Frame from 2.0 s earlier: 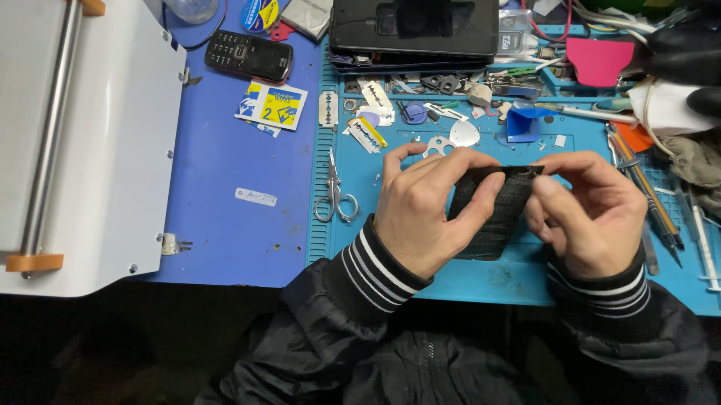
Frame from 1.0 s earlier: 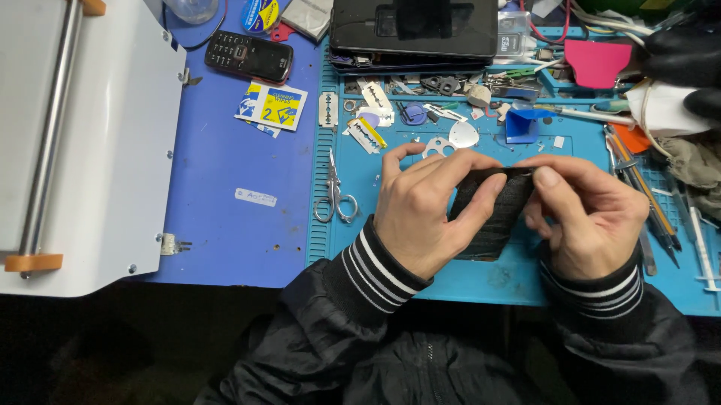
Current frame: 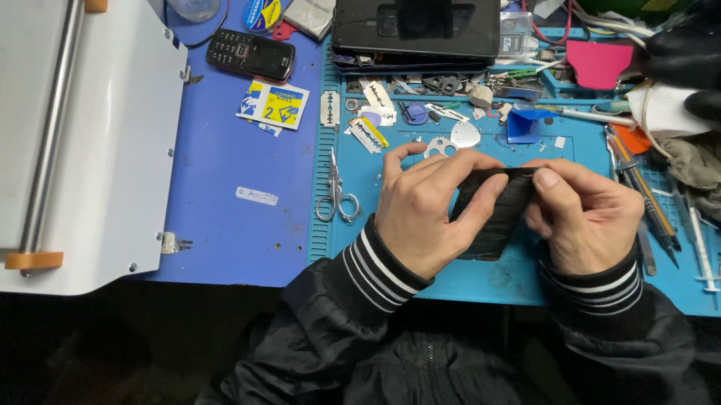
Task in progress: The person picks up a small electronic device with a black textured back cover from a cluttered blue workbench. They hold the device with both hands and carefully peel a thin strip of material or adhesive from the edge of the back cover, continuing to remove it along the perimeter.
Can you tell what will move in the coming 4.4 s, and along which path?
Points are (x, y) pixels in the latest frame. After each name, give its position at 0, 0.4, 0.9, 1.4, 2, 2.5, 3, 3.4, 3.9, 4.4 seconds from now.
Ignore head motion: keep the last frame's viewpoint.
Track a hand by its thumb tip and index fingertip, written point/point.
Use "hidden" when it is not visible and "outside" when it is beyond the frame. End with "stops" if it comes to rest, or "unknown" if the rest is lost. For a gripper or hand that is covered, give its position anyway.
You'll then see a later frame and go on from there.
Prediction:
right hand: (541, 169)/(525, 168) (529, 169)/(524, 173) (531, 166)/(523, 171) (529, 167)/(522, 173) (539, 164)/(518, 172) (533, 164)/(522, 169) (534, 163)/(523, 168) (555, 165)/(523, 161) (550, 171)/(526, 164) (547, 172)/(528, 163)

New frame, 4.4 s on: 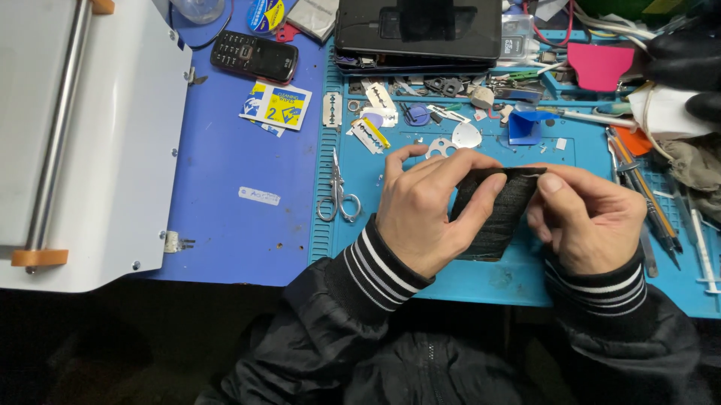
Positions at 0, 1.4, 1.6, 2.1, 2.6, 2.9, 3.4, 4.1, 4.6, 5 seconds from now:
right hand: (546, 174)/(527, 165) (522, 175)/(523, 178) (522, 183)/(525, 173) (533, 181)/(525, 169) (517, 185)/(522, 169) (524, 173)/(527, 172) (519, 174)/(524, 173) (518, 189)/(523, 171) stops

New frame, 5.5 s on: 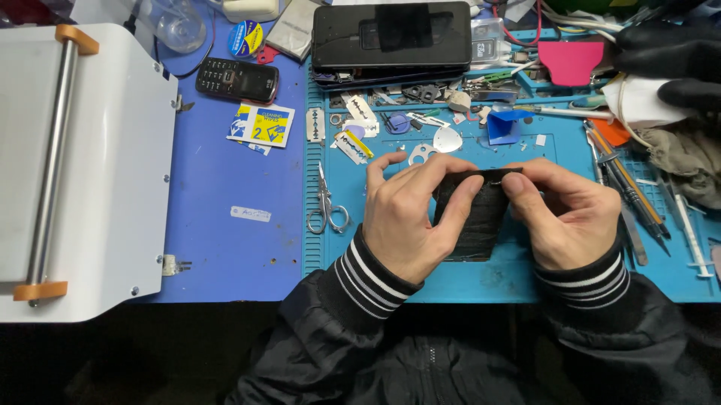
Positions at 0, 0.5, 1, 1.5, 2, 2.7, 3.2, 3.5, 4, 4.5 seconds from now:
right hand: (510, 176)/(507, 176) (515, 173)/(512, 179) (517, 173)/(513, 180) (494, 181)/(496, 181) (496, 179)/(497, 179) (498, 190)/(498, 179) (491, 193)/(496, 181) (495, 183)/(494, 180) stops

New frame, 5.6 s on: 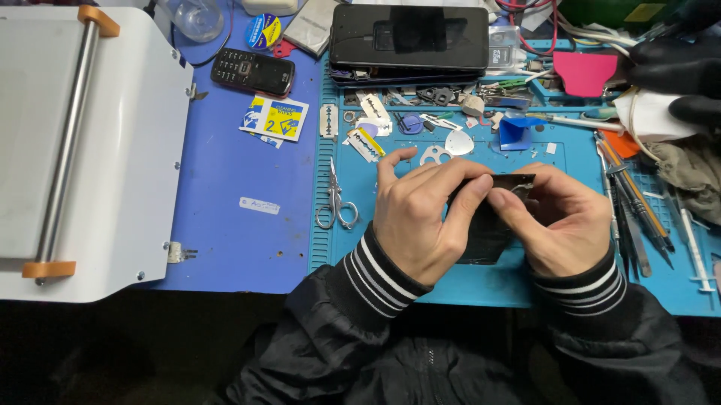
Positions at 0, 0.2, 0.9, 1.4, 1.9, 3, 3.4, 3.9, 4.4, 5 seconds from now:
left hand: (484, 178)/(486, 188) (484, 179)/(486, 188) (483, 179)/(484, 190) (483, 178)/(483, 189) (482, 179)/(482, 190) (483, 180)/(483, 189) (483, 180)/(485, 190) (483, 180)/(484, 191) (482, 179)/(484, 189) (432, 155)/(448, 152)
right hand: (495, 195)/(503, 189) (498, 207)/(507, 187) (496, 198)/(502, 187) (519, 183)/(522, 188) (539, 193)/(522, 178) (528, 175)/(528, 178) (534, 179)/(525, 179) (538, 182)/(522, 178) (532, 176)/(524, 177) (514, 183)/(515, 186)

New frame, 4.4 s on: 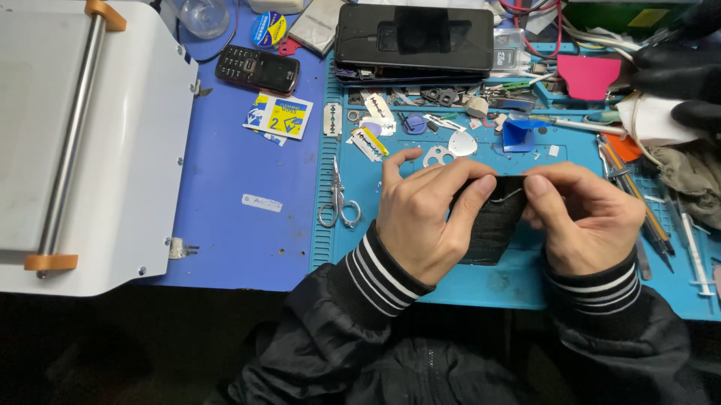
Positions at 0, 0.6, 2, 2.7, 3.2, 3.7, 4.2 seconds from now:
left hand: (486, 179)/(488, 189) (437, 153)/(453, 151) (493, 189)/(475, 188) (482, 181)/(468, 186) (465, 170)/(477, 166) (463, 183)/(469, 181) (459, 182)/(470, 182)
right hand: (534, 177)/(527, 178) (517, 184)/(518, 187) (519, 196)/(514, 193) (517, 191)/(514, 185) (525, 186)/(522, 187) (522, 189)/(522, 189) (518, 191)/(522, 189)

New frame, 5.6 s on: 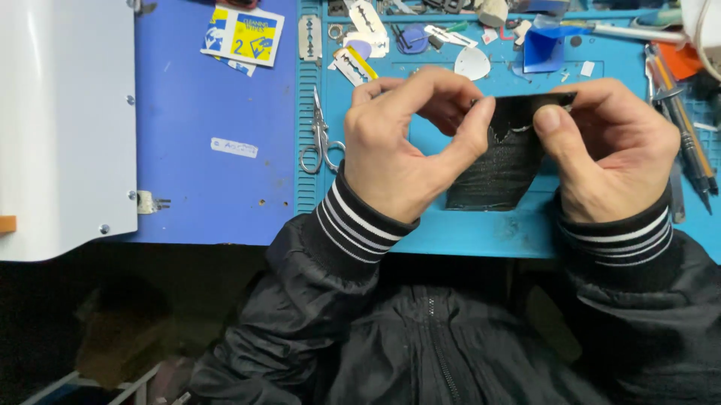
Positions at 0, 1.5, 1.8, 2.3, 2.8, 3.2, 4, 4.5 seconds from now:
left hand: (500, 114)/(478, 110) (474, 104)/(477, 106) (452, 79)/(479, 70) (458, 107)/(479, 105) (470, 108)/(479, 105) (471, 90)/(487, 101) (486, 119)/(493, 96) (476, 113)/(491, 100)

